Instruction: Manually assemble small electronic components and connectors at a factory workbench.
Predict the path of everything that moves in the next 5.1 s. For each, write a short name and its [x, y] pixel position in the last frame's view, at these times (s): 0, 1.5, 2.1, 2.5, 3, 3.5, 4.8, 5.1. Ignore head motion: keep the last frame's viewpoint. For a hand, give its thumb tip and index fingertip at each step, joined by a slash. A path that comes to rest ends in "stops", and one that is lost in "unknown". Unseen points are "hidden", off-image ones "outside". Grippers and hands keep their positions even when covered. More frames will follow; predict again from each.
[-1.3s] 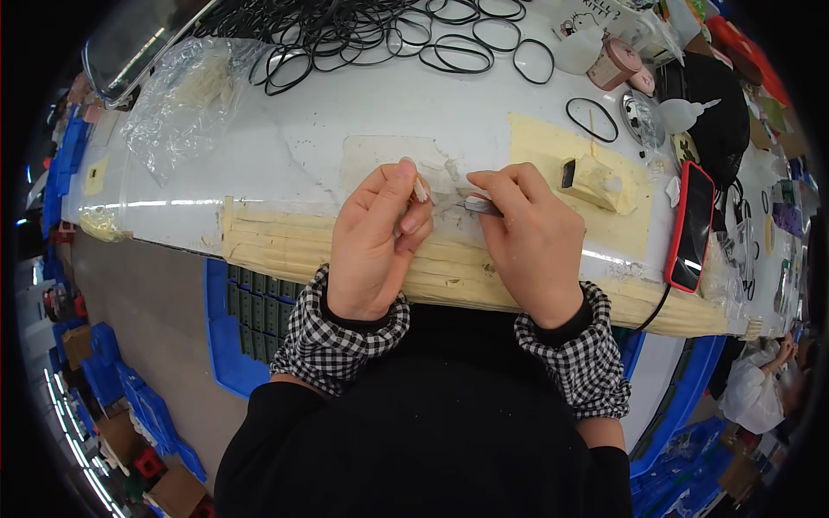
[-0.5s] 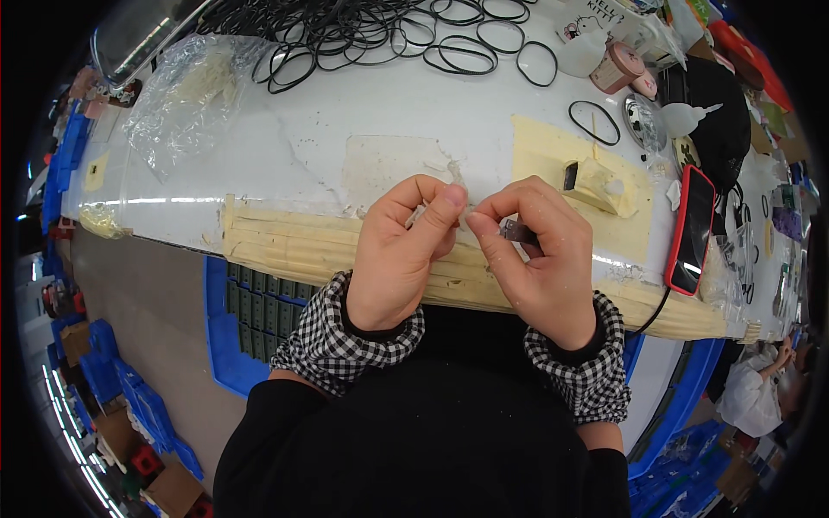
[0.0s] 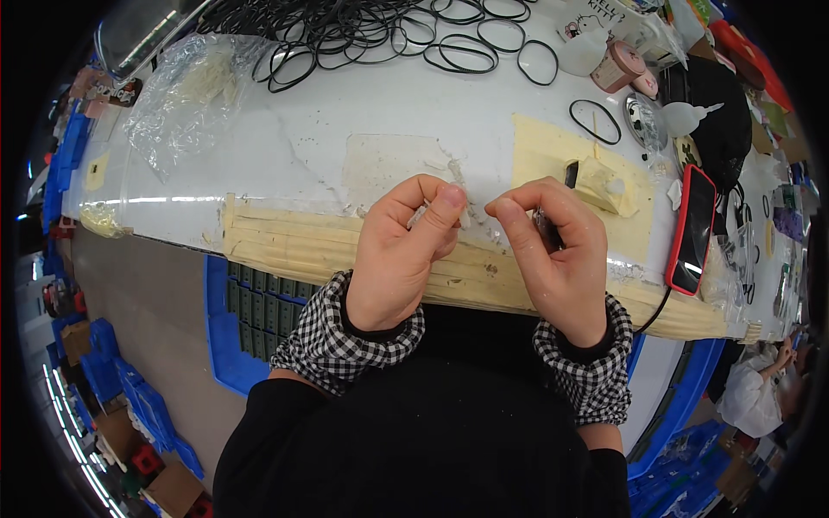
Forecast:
small metal craft knife: [545, 229] [504, 247] [498, 241] [505, 254] [535, 215] [539, 226] [507, 235] [534, 216]
handful of small translucent plastic parts: [440, 211] [470, 234] [472, 242] [472, 244] [415, 207] [436, 207] [481, 239] [446, 215]
left hand: [453, 189]/[458, 211] [464, 195]/[471, 230] [468, 205]/[469, 235] [468, 209]/[470, 239] [406, 166]/[432, 178] [447, 183]/[473, 193] [472, 208]/[475, 232] [439, 188]/[453, 208]
right hand: [501, 220]/[506, 213] [471, 260]/[513, 243] [470, 260]/[511, 247] [478, 264]/[523, 252] [519, 218]/[527, 206] [505, 221]/[522, 212] [477, 252]/[523, 239] [500, 227]/[530, 220]

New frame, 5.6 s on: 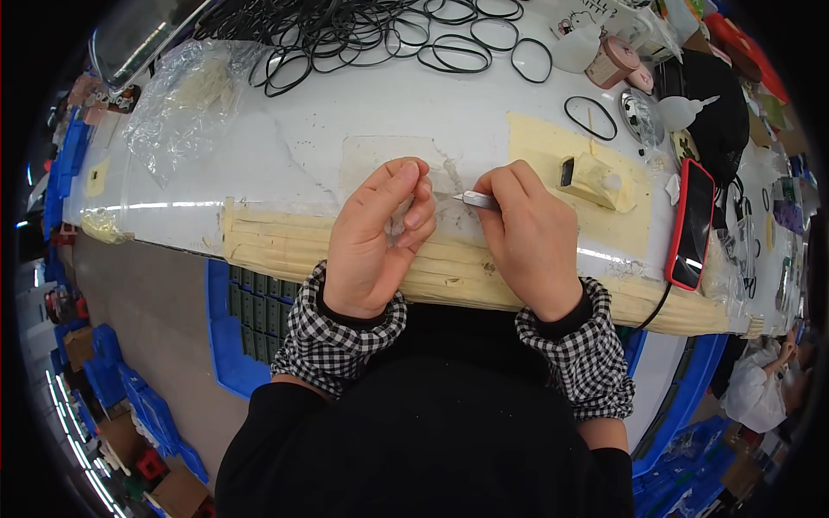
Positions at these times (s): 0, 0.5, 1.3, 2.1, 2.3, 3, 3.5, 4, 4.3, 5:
small metal craft knife: [479, 199] [496, 195] [497, 216] [497, 217] [495, 219] [504, 195] [451, 209] [501, 221] [500, 222] [514, 217]
handful of small translucent plastic parts: [403, 216] [398, 222] [470, 220] [469, 221] [469, 222] [434, 204] [371, 178] [469, 222] [471, 224] [382, 205]
left hand: [402, 167]/[424, 171] [403, 169]/[429, 162] [459, 189]/[469, 220] [458, 188]/[467, 220] [458, 190]/[468, 222] [422, 181]/[435, 200] [356, 160]/[366, 181] [457, 194]/[478, 217] [459, 194]/[480, 217] [379, 161]/[400, 159]
right hand: [481, 209]/[489, 195] [488, 199]/[497, 188] [465, 234]/[509, 216] [461, 236]/[508, 220] [460, 238]/[507, 226] [469, 216]/[509, 204] [474, 205]/[441, 168] [461, 246]/[510, 223] [464, 243]/[512, 224] [500, 219]/[515, 211]

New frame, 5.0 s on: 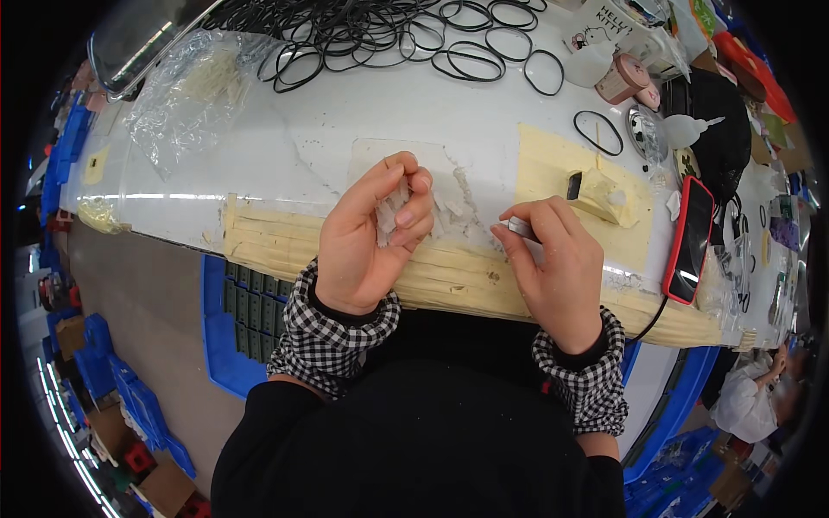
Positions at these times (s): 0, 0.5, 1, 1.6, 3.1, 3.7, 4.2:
small metal craft knife: [521, 228] [526, 233] [522, 238] [510, 248] [468, 211] [508, 271] [503, 233]
handful of small translucent plastic parts: [392, 211] [421, 215] [486, 236] [486, 246] [382, 223] [464, 219] [469, 232]
left hand: [391, 167]/[413, 166] [439, 183]/[461, 183] [477, 206]/[489, 236] [476, 214]/[485, 241] [385, 168]/[408, 167] [455, 204]/[469, 210] [449, 200]/[465, 223]
right hand: [507, 230]/[521, 223] [526, 239]/[532, 229] [485, 264]/[517, 240] [480, 264]/[525, 251] [471, 222]/[475, 207] [490, 231]/[495, 218] [463, 260]/[495, 228]

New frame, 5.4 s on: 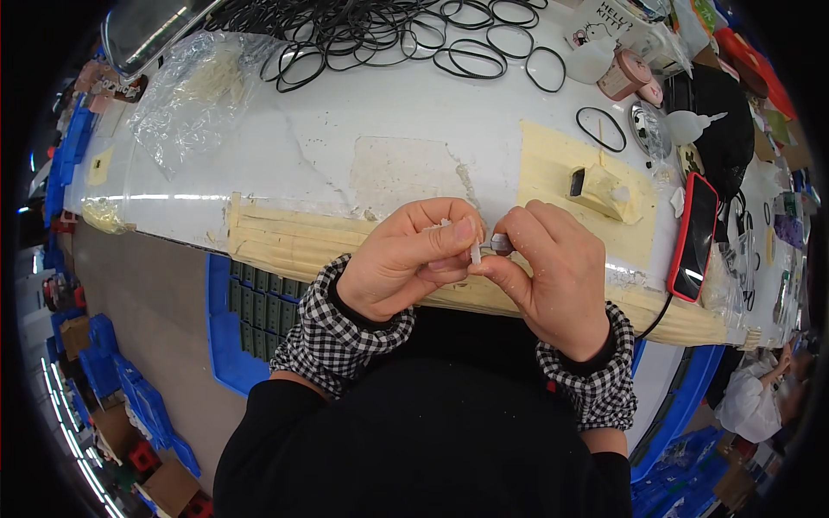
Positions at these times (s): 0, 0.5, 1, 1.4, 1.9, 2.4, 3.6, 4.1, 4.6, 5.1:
small metal craft knife: [499, 243] [485, 211] [488, 208] [494, 224] [493, 236] [492, 238] [469, 222] [499, 207] [507, 263] [514, 228]
handful of small translucent plastic parts: [474, 250] [368, 200] [404, 230] [461, 225] [465, 243] [464, 245] [379, 211] [405, 202] [474, 229] [480, 223]
left hand: [465, 218]/[465, 245] [358, 159]/[382, 160] [416, 171]/[437, 183] [447, 192]/[465, 217] [459, 208]/[466, 237] [461, 210]/[464, 239] [378, 162]/[405, 166] [432, 184]/[452, 185] [460, 207]/[475, 226] [467, 204]/[477, 234]
right hand: [468, 266]/[514, 243] [478, 219]/[491, 202] [467, 213]/[479, 200] [462, 246]/[500, 221] [465, 256]/[508, 238] [463, 259]/[513, 240] [479, 228]/[479, 213] [492, 211]/[498, 199] [486, 248]/[492, 213] [478, 243]/[515, 231]

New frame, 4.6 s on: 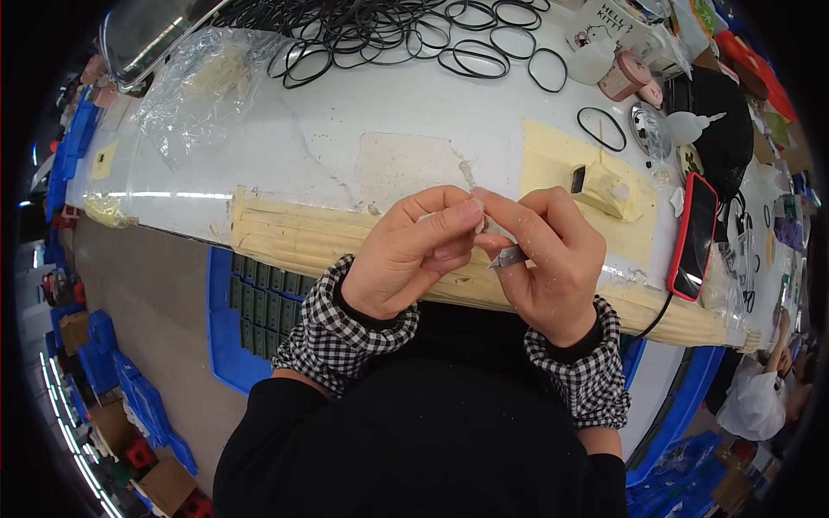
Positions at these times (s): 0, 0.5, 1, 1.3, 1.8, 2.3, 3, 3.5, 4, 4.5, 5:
small metal craft knife: [509, 256] [516, 223] [504, 234] [502, 234] [502, 234] [521, 222] [471, 210] [456, 221] [442, 220] [489, 189] [497, 185]
handful of small translucent plastic parts: [477, 223] [483, 217] [480, 233] [478, 234] [476, 233] [459, 219] [371, 207] [378, 208] [369, 204] [381, 217] [383, 209]
left hand: [463, 201]/[478, 220] [470, 198]/[480, 228] [471, 216]/[480, 243] [468, 217]/[472, 244] [470, 217]/[468, 246] [446, 198]/[454, 227] [370, 162]/[387, 176] [373, 155]/[392, 182] [361, 154]/[382, 172] [386, 164]/[409, 164] unknown
right hand: [488, 242]/[495, 207] [480, 237]/[517, 226] [467, 256]/[509, 242] [465, 255]/[506, 237] [464, 257]/[504, 240] [480, 243]/[514, 230] [478, 220]/[480, 207] [473, 225]/[465, 211] [467, 222]/[456, 207] [478, 200]/[479, 184] [486, 189]/[492, 179]

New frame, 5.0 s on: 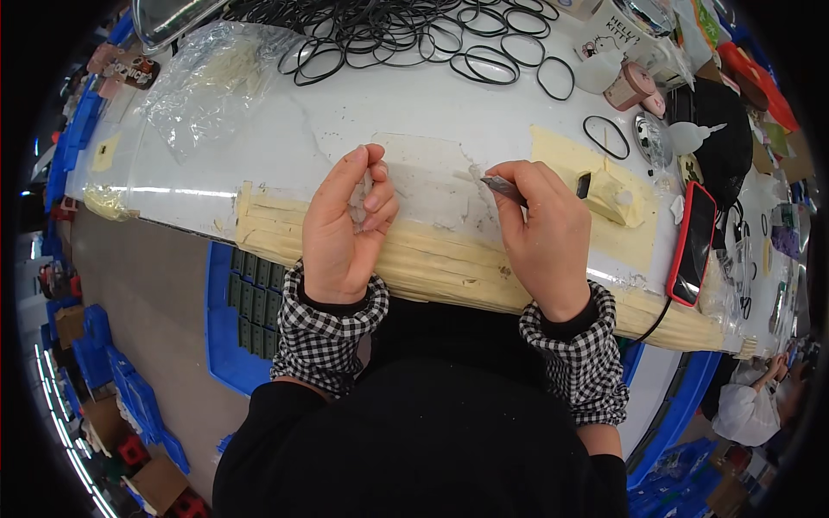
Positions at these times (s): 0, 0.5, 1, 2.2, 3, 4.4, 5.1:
small metal craft knife: [505, 189] [502, 206] [512, 233] [497, 238] [497, 243] [497, 223] [486, 243]
handful of small translucent plastic parts: [393, 208] [394, 200] [469, 219] [474, 241] [473, 239] [458, 226] [465, 247]
right hand: [494, 192]/[500, 183] [479, 207]/[487, 195] [488, 235]/[499, 214] [472, 255]/[507, 240] [474, 257]/[516, 251] [464, 257]/[494, 225] [460, 264]/[497, 246]

